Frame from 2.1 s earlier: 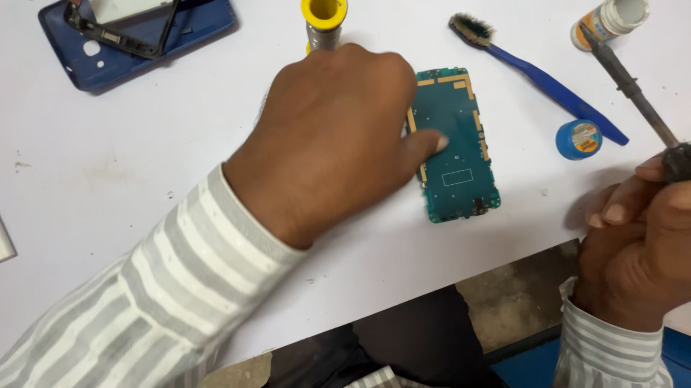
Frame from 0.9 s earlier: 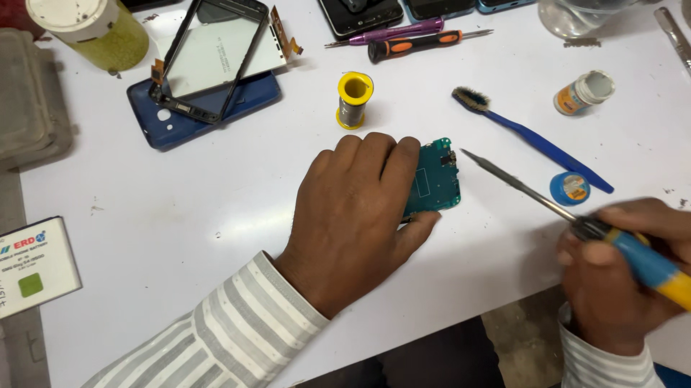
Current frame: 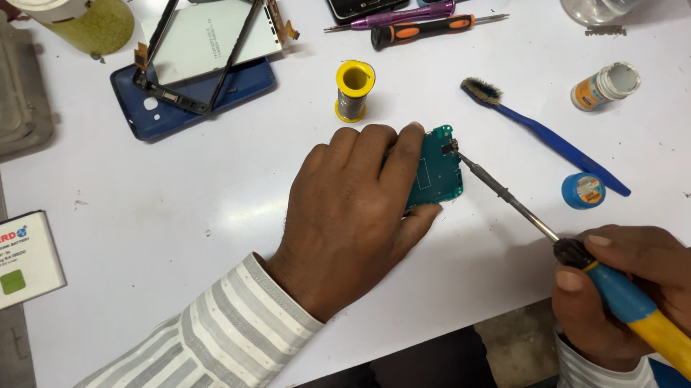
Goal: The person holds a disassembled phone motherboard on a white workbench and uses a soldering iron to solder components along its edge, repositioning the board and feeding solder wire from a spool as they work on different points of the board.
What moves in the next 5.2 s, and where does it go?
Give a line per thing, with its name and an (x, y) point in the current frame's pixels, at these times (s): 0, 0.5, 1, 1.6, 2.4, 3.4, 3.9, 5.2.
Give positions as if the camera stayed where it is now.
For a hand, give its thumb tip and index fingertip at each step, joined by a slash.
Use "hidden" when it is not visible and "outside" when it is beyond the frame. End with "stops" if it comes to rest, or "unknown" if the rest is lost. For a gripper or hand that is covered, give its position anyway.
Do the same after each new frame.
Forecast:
green phone motherboard: (417, 171) (403, 298) (412, 376) outside outside outside outside outside
blue and yellow soldering iron: (574, 254) (556, 367) outside outside outside outside outside outside
left hand: (427, 217)/(415, 135) (413, 332)/(400, 265) outside/(409, 353) outside/(414, 377) outside outside outside outside
right hand: (569, 260)/(609, 248) (544, 368)/(587, 361) outside outside outside outside outside outside

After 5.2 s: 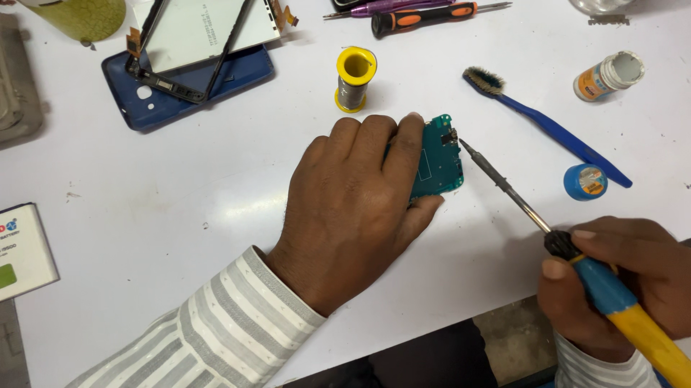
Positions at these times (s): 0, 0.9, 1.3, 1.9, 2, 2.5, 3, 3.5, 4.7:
green phone motherboard: (419, 162) (414, 185) (408, 194) (400, 196) (400, 196) (392, 198) (392, 200) (397, 209) (405, 335)
blue and yellow soldering iron: (561, 245) (570, 251) (551, 252) (533, 249) (533, 249) (520, 251) (525, 248) (536, 254) (688, 365)
left hand: (431, 207)/(414, 124) (437, 227)/(402, 143) (438, 236)/(396, 155) (429, 237)/(390, 157) (429, 237)/(390, 158) (420, 238)/(381, 160) (421, 239)/(380, 163) (427, 250)/(385, 172) (405, 370)/(371, 285)
right hand: (550, 253)/(592, 239) (565, 260)/(597, 256) (545, 254)/(578, 247) (526, 251)/(559, 239) (525, 251)/(559, 242) (514, 253)/(548, 238) (518, 249)/(549, 241) (535, 259)/(568, 254) outside

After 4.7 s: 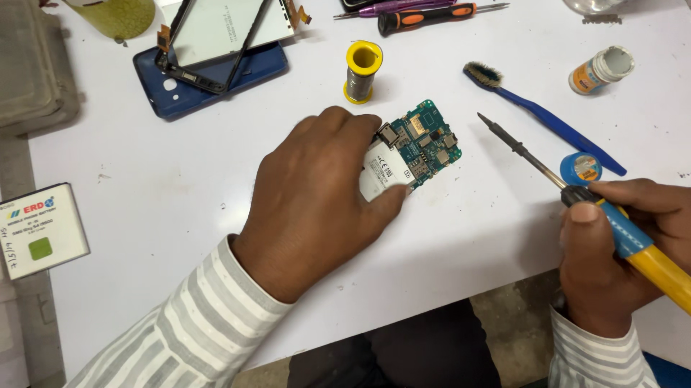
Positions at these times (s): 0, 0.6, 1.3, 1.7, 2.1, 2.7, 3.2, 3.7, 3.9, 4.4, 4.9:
green phone motherboard: (391, 164) (394, 131) (406, 115) (393, 119) (392, 125) (374, 120) (374, 130) (381, 138) stops
blue and yellow soldering iron: (581, 198) (572, 175) (563, 149) (550, 155) (548, 159) (537, 161) (541, 173) (536, 184) (534, 188) (519, 192) (518, 194)
small black rectangular phone speaker: (388, 135) (391, 103) (410, 94) (398, 98) (399, 104) (386, 103) (387, 112) (394, 121) stops
left hand: (391, 193)/(370, 135) (398, 167)/(382, 83) (406, 149)/(410, 74) (400, 151)/(400, 77) (398, 155)/(403, 87) (333, 113)/(349, 89) (356, 156)/(369, 96) (360, 157)/(385, 98) (386, 168)/(388, 100) (402, 185)/(388, 107) (406, 185)/(390, 106)
right hand: (582, 202)/(607, 204) (555, 184)/(587, 180) (559, 161)/(579, 153) (559, 167)/(569, 157) (556, 169)/(569, 158) (547, 170)/(556, 162) (556, 181)/(560, 175) (549, 186)/(549, 188) (546, 186)/(548, 189) (526, 190)/(532, 192) (524, 192)/(532, 194)

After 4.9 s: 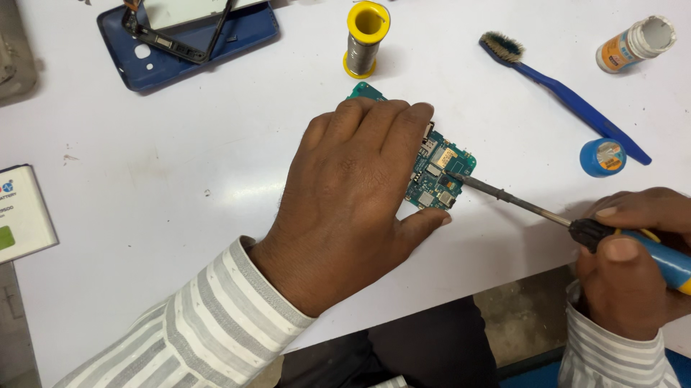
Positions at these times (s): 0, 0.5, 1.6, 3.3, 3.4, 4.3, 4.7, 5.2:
blue and yellow soldering iron: (591, 233) (587, 235) (593, 237) (598, 222) (600, 224) (600, 221) stops
right hand: (605, 234)/(611, 232) (601, 234)/(606, 234) (610, 234)/(615, 233) (618, 218)/(616, 225) (623, 221)/(617, 230) (622, 220)/(618, 226) (622, 215)/(613, 224) (621, 213)/(610, 223)

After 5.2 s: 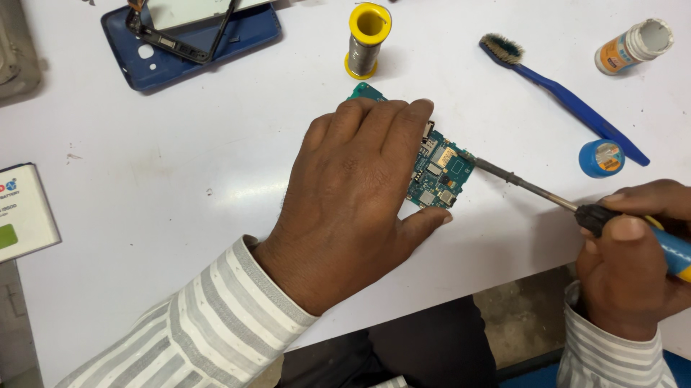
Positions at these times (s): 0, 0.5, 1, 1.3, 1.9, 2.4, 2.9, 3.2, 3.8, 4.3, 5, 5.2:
green phone motherboard: (415, 155) (421, 164) (458, 195) (470, 195) (468, 187) (454, 183) (448, 175) (443, 173) (455, 200) stops
blue and yellow soldering iron: (595, 218) (637, 220) (663, 224) outside (681, 201) (689, 206) (684, 203) (676, 201) outside outside outside outside
small black rectangular phone speaker: (429, 128) (429, 132) (416, 168) (418, 175) (423, 189) (426, 201) (435, 197) hidden hidden hidden (332, 57) (332, 57)
left hand: (443, 223)/(428, 106) (395, 206)/(430, 97) (449, 189)/(426, 128) (418, 234)/(484, 168) (428, 235)/(451, 182) (436, 230)/(440, 186) (440, 225)/(440, 182) (436, 214)/(422, 198) (456, 128)/(442, 112) (236, 26)/(225, 36) (287, 82)/(286, 37) (319, 87)/(293, 66)
right hand: (618, 215)/(608, 224) (675, 223)/(643, 229) outside/(668, 228) outside/(655, 240) outside/(636, 236) outside/(641, 237) outside/(644, 234) outside/(634, 229) outside/(674, 244) outside/(677, 260) outside/(653, 254) outside/(669, 253)

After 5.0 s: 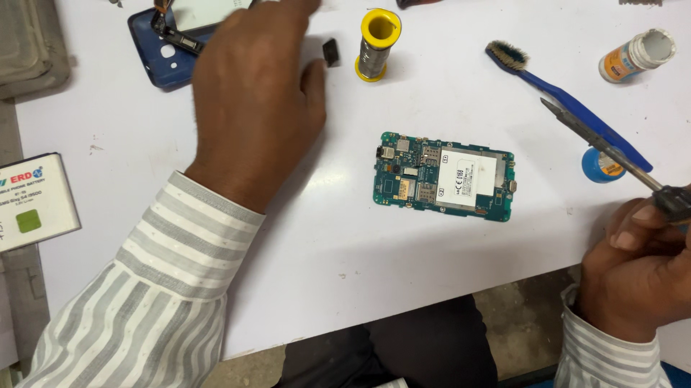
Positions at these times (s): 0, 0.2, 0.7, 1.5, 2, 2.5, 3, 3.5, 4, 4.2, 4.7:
green phone motherboard: (445, 177) (445, 177) (455, 163) (449, 158) (444, 159) (441, 159) (431, 157) (422, 158) stops
blue and yellow soldering iron: (673, 202) (684, 202) (681, 199) (643, 234) (627, 238) (618, 232) (604, 226) (590, 223) stops
left hand: (307, 63)/(310, 22) (337, 63)/(316, 42) (454, 204)/(467, 102) (447, 199)/(451, 121) (443, 200)/(446, 123) (439, 199)/(440, 124) (441, 198)/(430, 115) (432, 196)/(418, 130) stops
right hand: outside/(636, 235) outside/(650, 233) outside/(678, 197) (661, 233)/(658, 235) (640, 244)/(642, 241) (633, 237)/(635, 234) (613, 230)/(617, 231) (602, 223)/(606, 226) stops

